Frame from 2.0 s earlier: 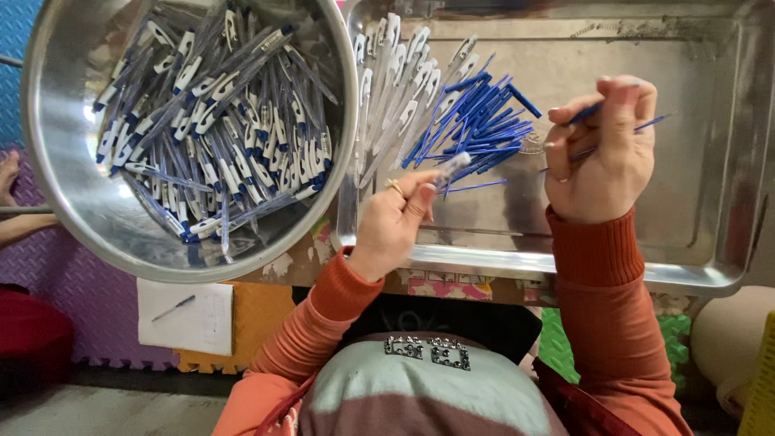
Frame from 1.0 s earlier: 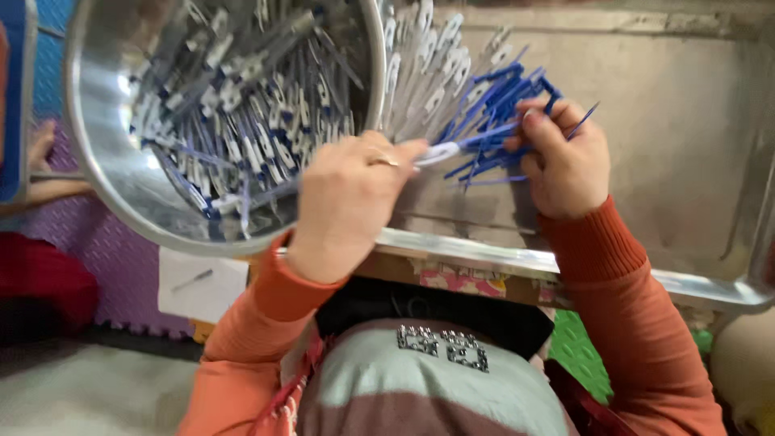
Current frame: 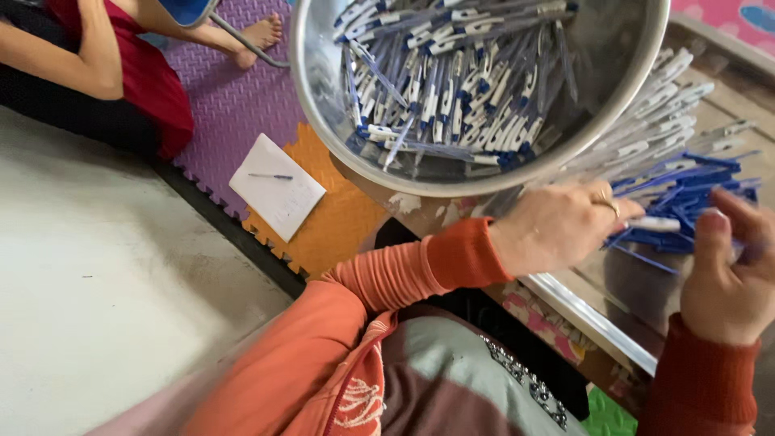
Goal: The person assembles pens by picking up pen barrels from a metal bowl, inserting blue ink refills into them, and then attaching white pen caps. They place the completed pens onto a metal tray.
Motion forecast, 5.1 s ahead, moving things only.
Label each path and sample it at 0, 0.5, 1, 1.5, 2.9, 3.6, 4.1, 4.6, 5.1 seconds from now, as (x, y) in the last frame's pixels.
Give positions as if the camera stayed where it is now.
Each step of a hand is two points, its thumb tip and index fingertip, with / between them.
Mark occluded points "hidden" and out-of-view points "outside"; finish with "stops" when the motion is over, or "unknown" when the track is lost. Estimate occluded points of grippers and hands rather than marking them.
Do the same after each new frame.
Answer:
clear pen barrel with white clip: (645, 224) (662, 217) (685, 207) hidden hidden hidden hidden hidden hidden
clear pen barrel with white clip: hidden hidden hidden hidden hidden (700, 194) (691, 218) stops
left hand: (621, 228)/(639, 211) (701, 231)/(736, 251) (644, 213)/(680, 199) (619, 186)/(664, 185) (509, 52)/(494, 54) (658, 207)/(716, 173) (671, 234)/(704, 200) (670, 243)/(707, 209) (669, 235)/(698, 200)
right hand: (716, 213)/(716, 198) (675, 257)/(697, 200) (676, 244)/(685, 232) outside (742, 233)/(746, 235) (717, 236)/(720, 226) (692, 243)/(699, 237) (686, 245)/(694, 245) (692, 239)/(694, 232)

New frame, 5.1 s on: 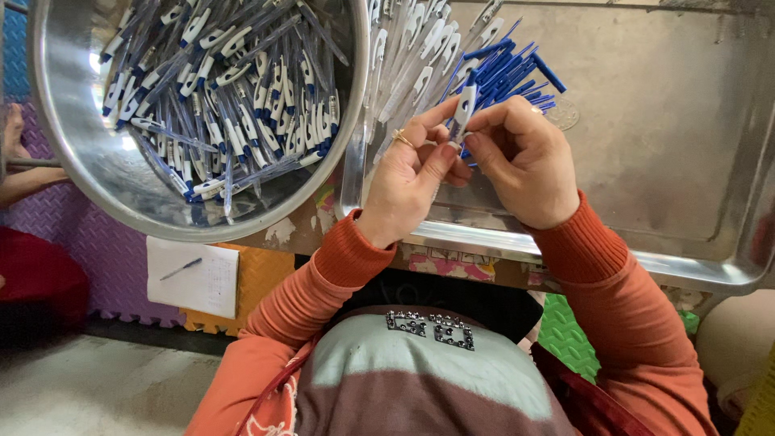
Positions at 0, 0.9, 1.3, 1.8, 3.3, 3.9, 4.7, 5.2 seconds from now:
clear pen barrel with white clip: (459, 124) (470, 131) (476, 125) (413, 113) (400, 95) hidden hidden hidden
thin blue ink refill: hidden hidden (487, 124) (469, 110) (613, 65) hidden hidden hidden
left hand: (449, 145)/(455, 101) (450, 141)/(467, 122) (462, 118)/(449, 119) (411, 131)/(398, 85) (393, 88)/(414, 23) (207, 158)/(197, 117) (258, 69)/(243, 65) (457, 132)/(471, 113)
right hand: (473, 136)/(471, 128) (525, 92)/(497, 99) (495, 101)/(483, 113) (505, 102)/(503, 100) (563, 56)/(564, 64) outside (576, 53)/(535, 69) (524, 102)/(517, 99)

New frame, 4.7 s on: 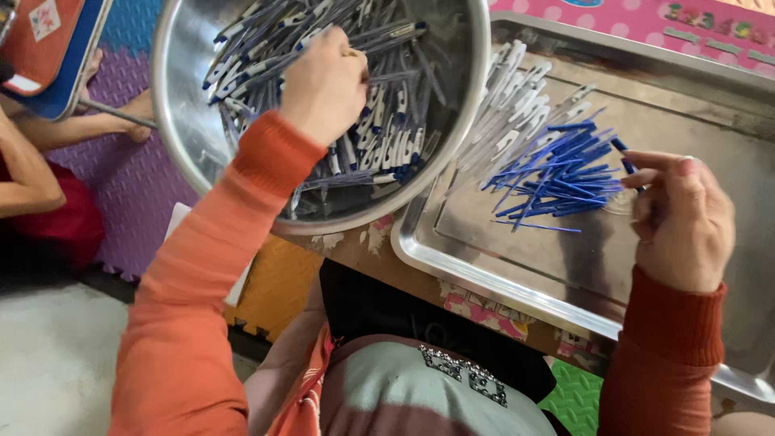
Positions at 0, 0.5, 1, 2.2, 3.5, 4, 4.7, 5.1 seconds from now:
clear pen barrel with white clip: hidden (566, 189) (569, 176) (569, 180) (583, 222) (587, 190) (521, 149) (546, 191)
left hand: (364, 88)/(351, 81) (566, 199)/(580, 185) (553, 200)/(570, 160) (562, 203)/(571, 167) (540, 226)/(567, 213) (561, 184)/(584, 182) (494, 136)/(528, 129) (550, 171)/(545, 165)
right hand: (687, 157)/(633, 157) (619, 185)/(613, 181) (582, 192)/(581, 189) (580, 189)/(573, 187) (678, 198)/(631, 196) (625, 169)/(595, 175) (606, 176)/(599, 174) (605, 177)/(593, 178)

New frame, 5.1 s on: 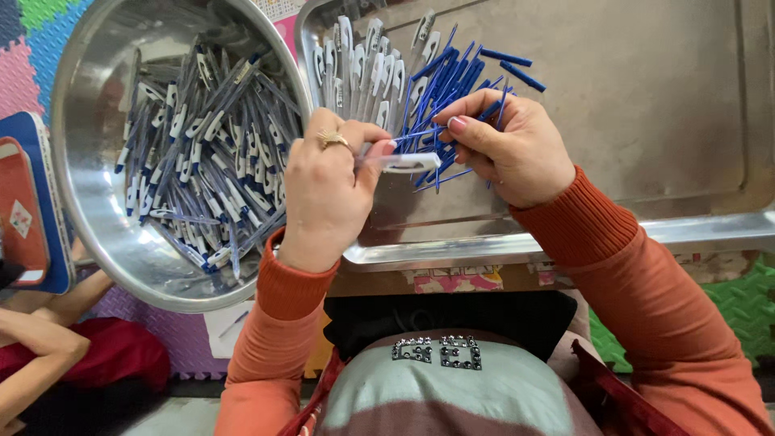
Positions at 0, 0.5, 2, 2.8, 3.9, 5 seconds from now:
clear pen barrel with white clip: (397, 162) (413, 160) hidden hidden hidden hidden
clear pen barrel with white clip: hidden hidden hidden (298, 183) (403, 153) (408, 159)
left hand: (386, 143)/(381, 139) (392, 149)/(388, 150) (193, 178)/(193, 151) (302, 188)/(289, 180) (405, 159)/(390, 113) (407, 175)/(397, 129)
right hand: (449, 116)/(442, 121) (455, 132)/(436, 95) (464, 78)/(460, 76) (431, 127)/(410, 110) (426, 138)/(418, 129) (425, 153)/(415, 147)

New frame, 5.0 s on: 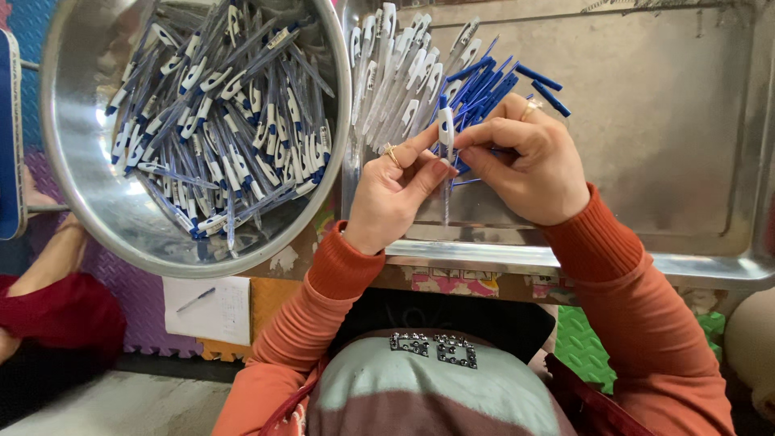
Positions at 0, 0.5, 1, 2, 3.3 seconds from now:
clear pen barrel with white clip: (447, 151) (447, 148) (442, 149) (456, 155) (419, 170)
thin blue ink refill: hidden hidden hidden (504, 122) (599, 71)
left hand: (444, 167)/(442, 120) (446, 160)/(438, 119) (437, 162)/(432, 122) (446, 171)/(457, 139) (401, 183)/(419, 156)
right hand: (465, 148)/(458, 141) (464, 144)/(458, 138) (457, 146)/(455, 138) (465, 126)/(474, 130) (556, 66)/(559, 79)

